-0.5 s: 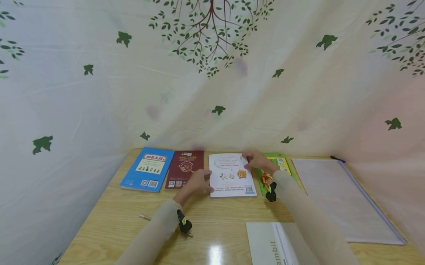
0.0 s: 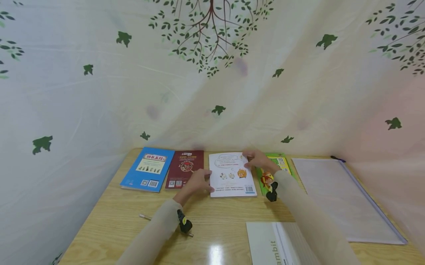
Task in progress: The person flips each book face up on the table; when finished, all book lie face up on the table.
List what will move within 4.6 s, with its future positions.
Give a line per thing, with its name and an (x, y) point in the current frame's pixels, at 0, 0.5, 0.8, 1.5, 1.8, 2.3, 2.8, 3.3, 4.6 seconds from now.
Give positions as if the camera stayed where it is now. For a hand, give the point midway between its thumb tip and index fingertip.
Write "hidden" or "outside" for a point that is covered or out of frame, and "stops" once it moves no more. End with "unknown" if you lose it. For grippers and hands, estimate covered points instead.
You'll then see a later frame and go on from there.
right hand: (244, 159) (246, 159) (248, 160) (249, 162) (250, 161) (251, 161) (252, 159) (253, 157) (251, 151)

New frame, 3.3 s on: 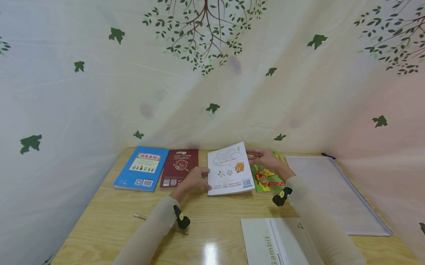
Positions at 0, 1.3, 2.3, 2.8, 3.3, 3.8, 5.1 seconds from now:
white book with orange cartoon cat cover: (230, 170) (230, 166) (231, 165) (231, 164) (230, 164) (229, 163) (225, 162)
right hand: (247, 155) (245, 149) (243, 147) (242, 146) (241, 145) (238, 144) (230, 143)

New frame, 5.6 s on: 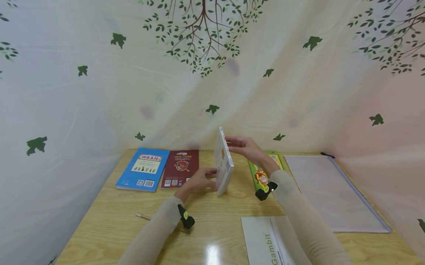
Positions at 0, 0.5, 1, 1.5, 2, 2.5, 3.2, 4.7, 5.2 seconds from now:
white book with orange cartoon cat cover: (224, 162) (223, 161) (222, 161) (219, 161) (215, 162) (212, 162) (211, 164) (205, 166) (202, 168)
left hand: (219, 177) (219, 176) (220, 165) (218, 151) (212, 147) (209, 147) (206, 147) (197, 153) (192, 155)

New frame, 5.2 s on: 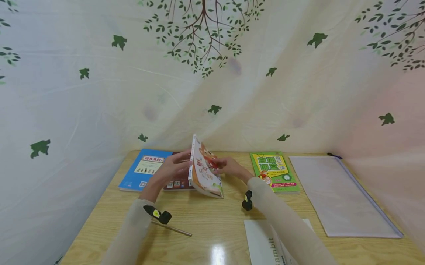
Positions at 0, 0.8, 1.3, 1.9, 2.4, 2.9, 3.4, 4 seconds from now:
white book with orange cartoon cat cover: (205, 169) (202, 171) (200, 172) (200, 173) (204, 173) (206, 173) (210, 172) (216, 172)
left hand: (193, 156) (186, 161) (184, 164) (182, 166) (185, 166) (188, 168) (192, 169) (197, 170)
right hand: (213, 166) (212, 167) (212, 168) (213, 167) (216, 167) (219, 167) (222, 167) (227, 167)

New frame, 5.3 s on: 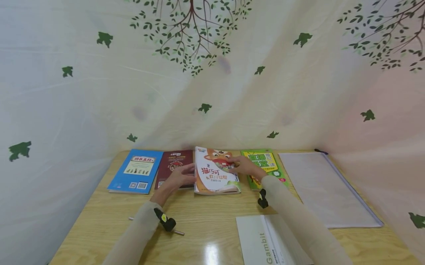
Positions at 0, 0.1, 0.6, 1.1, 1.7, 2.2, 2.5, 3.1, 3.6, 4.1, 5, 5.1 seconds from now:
white book with orange cartoon cat cover: (216, 172) (217, 172) (219, 171) (220, 170) (222, 170) stops
left hand: (197, 170) (197, 170) (199, 170) (201, 171) (204, 170) (205, 170) (206, 170) (206, 171) (207, 172) (206, 173) (198, 169) (195, 168)
right hand: (228, 165) (228, 165) (230, 164) stops

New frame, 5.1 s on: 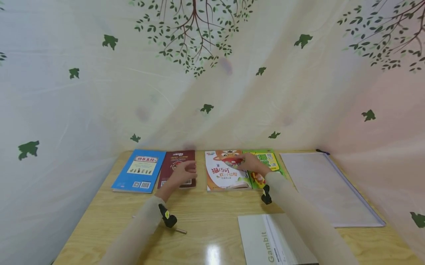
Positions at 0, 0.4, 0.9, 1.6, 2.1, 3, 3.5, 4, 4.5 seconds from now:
left hand: (197, 168) (182, 165) (169, 166) (167, 168) (164, 177) (163, 181) stops
right hand: (235, 163) (225, 163) (209, 163) (196, 162) (193, 158) (192, 156) (193, 158) stops

